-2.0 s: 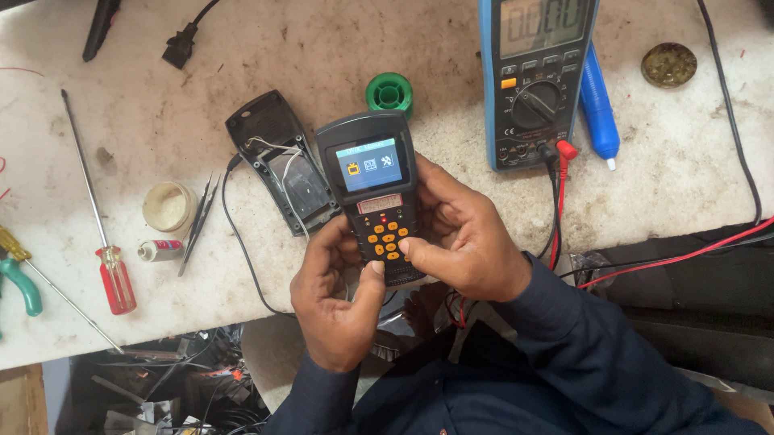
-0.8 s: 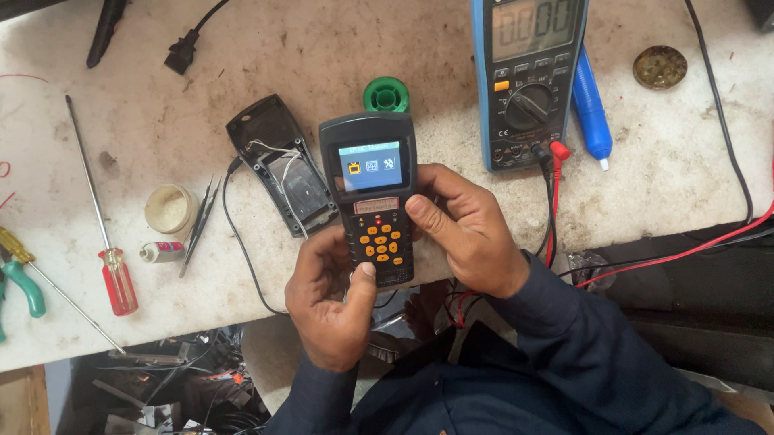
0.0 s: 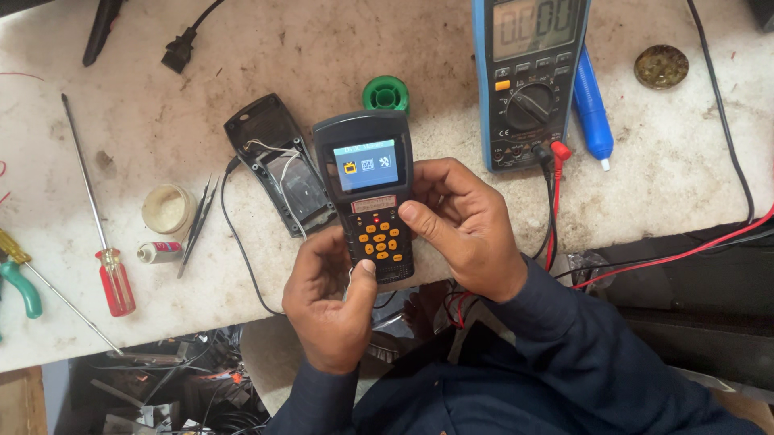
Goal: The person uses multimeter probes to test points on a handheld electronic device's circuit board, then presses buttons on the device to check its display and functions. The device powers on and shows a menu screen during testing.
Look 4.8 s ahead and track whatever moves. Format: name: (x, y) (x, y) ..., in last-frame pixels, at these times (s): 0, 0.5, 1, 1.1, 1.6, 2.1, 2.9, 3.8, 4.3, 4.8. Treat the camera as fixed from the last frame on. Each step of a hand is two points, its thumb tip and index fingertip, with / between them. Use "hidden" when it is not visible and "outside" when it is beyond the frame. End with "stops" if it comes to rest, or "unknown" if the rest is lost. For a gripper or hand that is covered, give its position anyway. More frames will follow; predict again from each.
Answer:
handheld meter with blue circuit board: (371, 199) (370, 199) (359, 198) (351, 194) (444, 189) (432, 193) (376, 188) (368, 189) (365, 194) (366, 196)
left hand: (367, 263)/(351, 230) (364, 263)/(347, 231) (360, 268)/(340, 233) (356, 266)/(336, 231) (396, 269)/(388, 252) (401, 277)/(378, 238) (362, 263)/(351, 232) (361, 251)/(354, 232) (358, 257)/(352, 239) (361, 258)/(355, 241)
right hand: (408, 211)/(400, 179) (405, 210)/(400, 180) (401, 227)/(390, 191) (397, 230)/(388, 199) (411, 269)/(401, 180) (408, 263)/(401, 191) (402, 237)/(392, 211) (397, 236)/(383, 204) (393, 240)/(379, 211) (392, 242)/(381, 212)

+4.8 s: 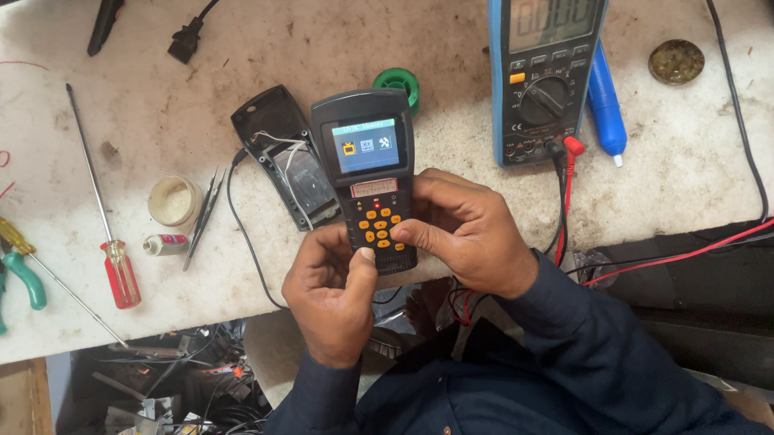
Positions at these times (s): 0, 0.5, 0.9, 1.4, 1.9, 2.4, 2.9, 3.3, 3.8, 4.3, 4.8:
handheld meter with blue circuit board: (373, 185) (375, 186) (376, 186) (416, 177) (442, 224) (436, 233) (438, 225) (419, 214) (413, 216) (414, 240) (442, 249)
left hand: (366, 251)/(360, 233) (369, 253)/(362, 235) (368, 253)/(362, 237) (375, 252)/(360, 226) (378, 263)/(384, 259) (399, 278)/(386, 272) (394, 192)/(376, 181) (320, 182)/(306, 171) (328, 254)/(315, 242) (261, 243)/(244, 229) (245, 174)/(233, 171)
right hand: (400, 234)/(388, 202) (404, 232)/(392, 208) (404, 232)/(392, 208) (452, 220)/(420, 164) (490, 263)/(486, 176) (492, 259)/(473, 194) (487, 250)/(467, 188) (470, 243)/(452, 178) (470, 244)/(471, 180) (471, 271)/(466, 211) (491, 256)/(486, 195)

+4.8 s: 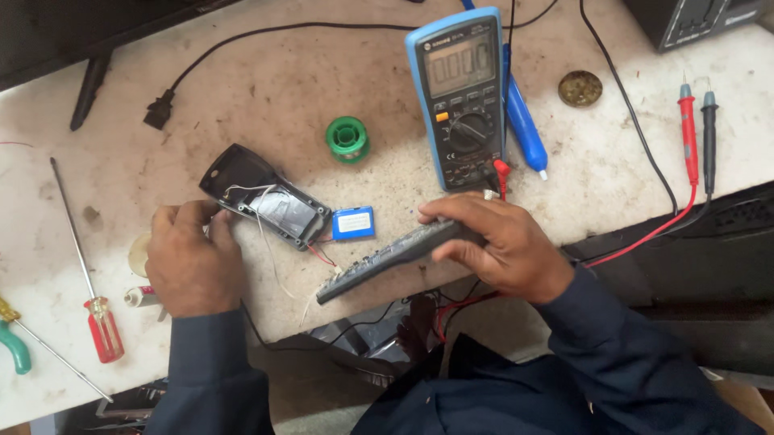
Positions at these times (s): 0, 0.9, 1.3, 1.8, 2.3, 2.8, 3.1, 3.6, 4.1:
handheld meter with blue circuit board: (394, 257) (385, 244) (381, 245) (378, 235) (377, 224) (361, 218) (355, 216) (350, 213) (346, 213)
black plastic back cover: (265, 198) (217, 167) stops
black charging cable with barrel plug: (225, 266) (222, 275) (216, 277) (152, 256) stops
left hand: (224, 215)/(214, 214) (227, 218)/(221, 215) (218, 216)/(214, 217) (317, 273)/(310, 232) (310, 254)/(311, 219) (295, 253)/(298, 213) (293, 248)/(290, 214) (288, 243)/(286, 213) (286, 244)/(279, 214)
right hand: (436, 258)/(424, 208) (442, 223)/(424, 191) (441, 225)/(422, 190) (438, 217)/(424, 177) (439, 199)/(418, 162) (427, 196)/(407, 158) (422, 193)/(404, 153) (416, 190)/(398, 149) (412, 188)/(394, 147)

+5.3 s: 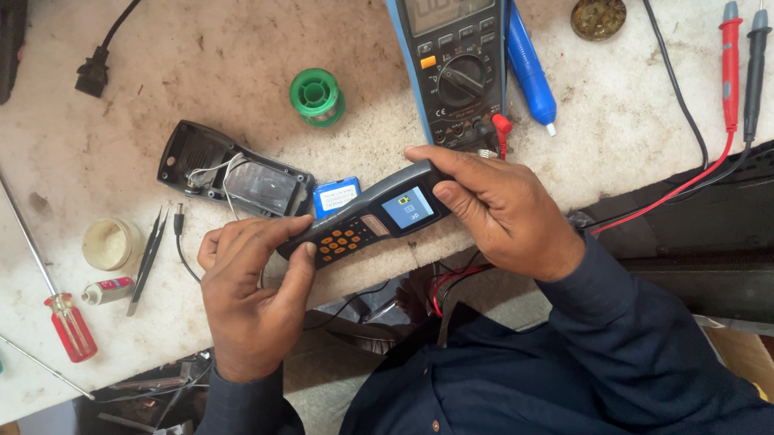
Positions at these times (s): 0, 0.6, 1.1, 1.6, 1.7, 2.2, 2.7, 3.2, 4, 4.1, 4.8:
handheld meter with blue circuit board: (369, 217) (366, 215) (364, 215) (365, 215) (364, 216) (375, 233) (360, 232) (362, 219) (250, 232) stops
black metal tweezers: (149, 259) (149, 259) (149, 259) (149, 259) (149, 259) (149, 259) (149, 259) (149, 259) (149, 259) (149, 259) (113, 272)
left hand: (312, 251)/(304, 224) (309, 248)/(304, 221) (308, 249)/(302, 221) (307, 250)/(301, 222) (307, 250)/(301, 222) (331, 283)/(333, 271) (310, 248)/(289, 240) (297, 224)/(288, 219) (199, 280)/(183, 270) (151, 288)/(134, 284) outside
right hand: (435, 191)/(414, 148) (434, 189)/(413, 145) (433, 189)/(411, 145) (433, 190)/(412, 145) (433, 192)/(411, 146) (468, 232)/(444, 217) (433, 265)/(390, 233) (435, 261)/(396, 235) (399, 250)/(364, 213) (376, 259)/(348, 212) (322, 287)/(301, 221)

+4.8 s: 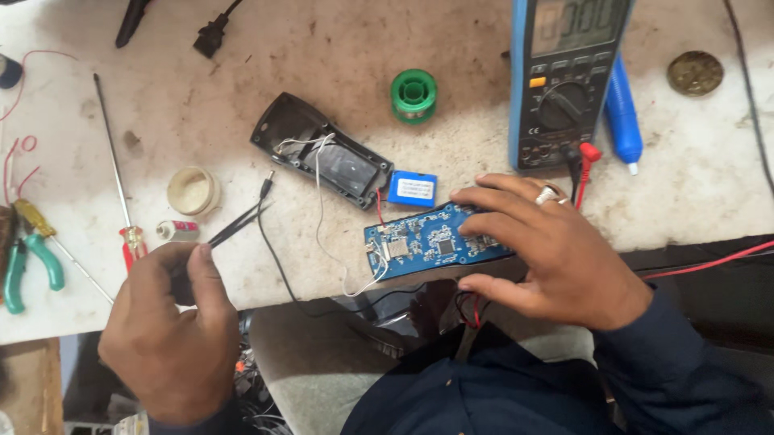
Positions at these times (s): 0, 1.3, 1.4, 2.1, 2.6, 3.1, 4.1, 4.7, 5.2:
handheld meter with blue circuit board: (440, 239) (425, 224) (423, 225) (425, 225) (426, 222) (426, 220) (423, 220) (421, 219) (397, 225)
black metal tweezers: (224, 236) (327, 248) (326, 250) (330, 290) (331, 290) (328, 291) (306, 284) (321, 270) (339, 263)
left hand: (202, 255)/(189, 260) (355, 227)/(348, 220) (355, 226)/(346, 220) (367, 260)/(355, 248) (368, 253)/(358, 243) (364, 253)/(357, 242) (348, 248)/(339, 234) (357, 236)/(348, 223) (360, 278)/(339, 228)
right hand: (467, 287)/(468, 233) (436, 266)/(426, 222) (436, 267)/(426, 223) (437, 269)/(426, 222) (437, 267)/(428, 222) (437, 267)/(428, 220) (435, 265)/(426, 220) (433, 267)/(424, 220) (407, 274)/(401, 218)

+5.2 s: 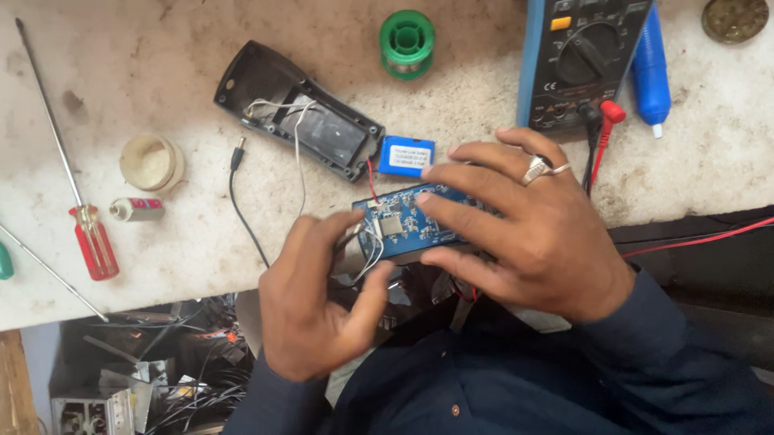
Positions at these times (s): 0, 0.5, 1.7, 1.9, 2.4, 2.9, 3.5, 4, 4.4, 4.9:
handheld meter with blue circuit board: (428, 217) (397, 225) (397, 225) (398, 226) (399, 231) (397, 228) (395, 226) (405, 222) stops
black metal tweezers: (342, 242) (320, 236) (319, 235) (319, 235) (319, 240) (318, 240) (306, 294) (329, 314) (363, 303) (397, 277)
left hand: (378, 268)/(354, 216) (362, 274)/(340, 206) (367, 277)/(338, 204) (366, 275)/(338, 205) (365, 278)/(338, 206) (363, 283)/(336, 208) (350, 295)/(317, 226) (356, 273)/(342, 263) (381, 285)/(366, 258) (402, 284)/(390, 225)
right hand: (430, 264)/(424, 205) (374, 253)/(372, 227) (378, 250)/(370, 230) (380, 248)/(372, 228) (373, 264)/(360, 223) (389, 254)/(382, 228) (407, 241)/(398, 226) (391, 259)/(383, 213) (389, 245)/(394, 235) (417, 235)/(408, 220)

